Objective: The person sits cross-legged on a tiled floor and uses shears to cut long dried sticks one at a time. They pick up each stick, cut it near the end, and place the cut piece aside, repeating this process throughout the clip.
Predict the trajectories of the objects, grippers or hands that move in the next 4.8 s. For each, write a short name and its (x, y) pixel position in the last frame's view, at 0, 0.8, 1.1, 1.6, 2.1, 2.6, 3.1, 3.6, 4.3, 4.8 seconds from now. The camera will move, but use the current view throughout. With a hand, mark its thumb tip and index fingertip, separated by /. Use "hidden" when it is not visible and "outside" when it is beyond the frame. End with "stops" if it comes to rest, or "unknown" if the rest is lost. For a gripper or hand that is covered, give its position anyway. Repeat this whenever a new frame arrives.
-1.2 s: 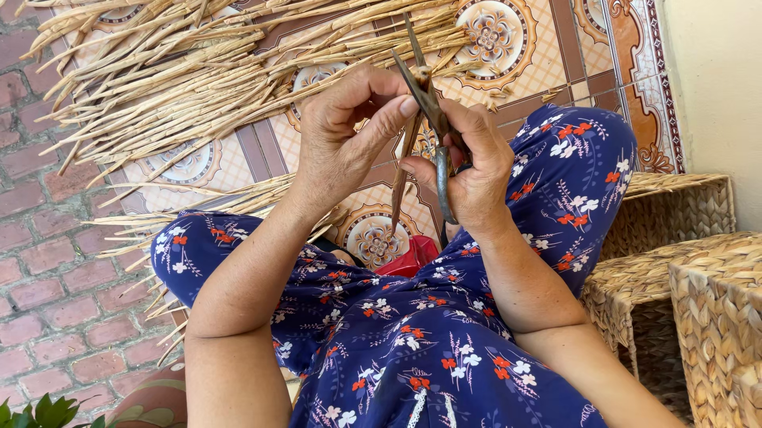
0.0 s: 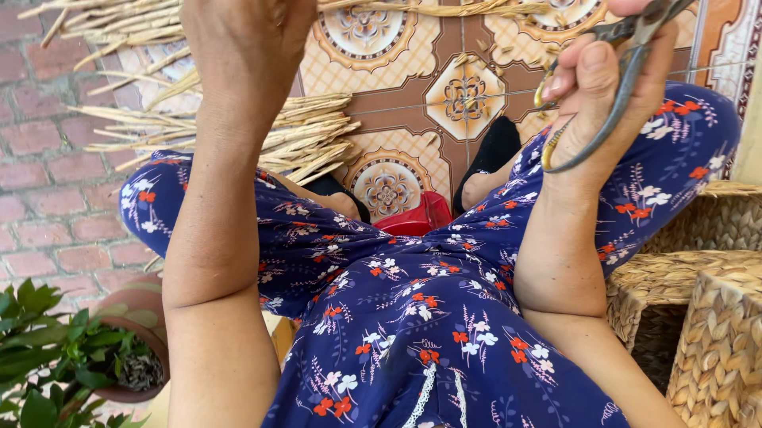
metal shears: (629, 53) (688, 45) (698, 35) (670, 9) (639, 24) (554, 46) (548, 34) (446, 82) (589, 64) (600, 79)
curved dried stick: hidden hidden (465, 1) (465, 1) outside (498, 71) (485, 35) (413, 88) (454, 114) (461, 126)
right hand: (594, 50)/(621, 22) (714, 69)/(684, 36) (709, 55)/(679, 27) (655, 22)/outside (604, 23)/outside (510, 40)/(565, 6) (494, 50)/(529, 13) (422, 106)/(431, 60) (510, 83)/(573, 34) (515, 95)/(582, 50)

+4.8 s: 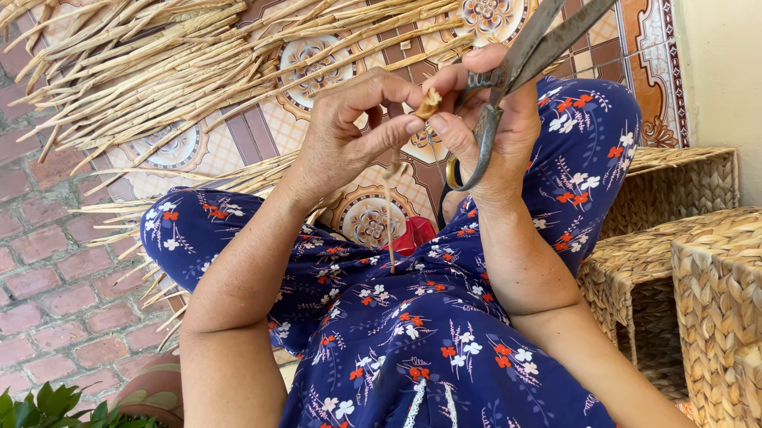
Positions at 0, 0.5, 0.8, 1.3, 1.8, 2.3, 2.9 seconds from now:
metal shears: (497, 92) (489, 95) (488, 99) (484, 106) (482, 102) (418, 107) (423, 111)
curved dried stick: (398, 155) (411, 139) (427, 120) (424, 136) (425, 139) (399, 125) (408, 128)
left hand: (419, 124)/(419, 104) (412, 112)/(408, 100) (421, 116)/(407, 97) (406, 112)/(407, 98) (407, 110)/(408, 100) (373, 84)/(368, 74) (379, 80)/(378, 69)
right hand: (432, 119)/(473, 72) (429, 119)/(470, 72) (430, 116)/(472, 76) (430, 115)/(472, 78) (426, 120)/(466, 76) (380, 150)/(419, 80) (383, 150)/(423, 84)

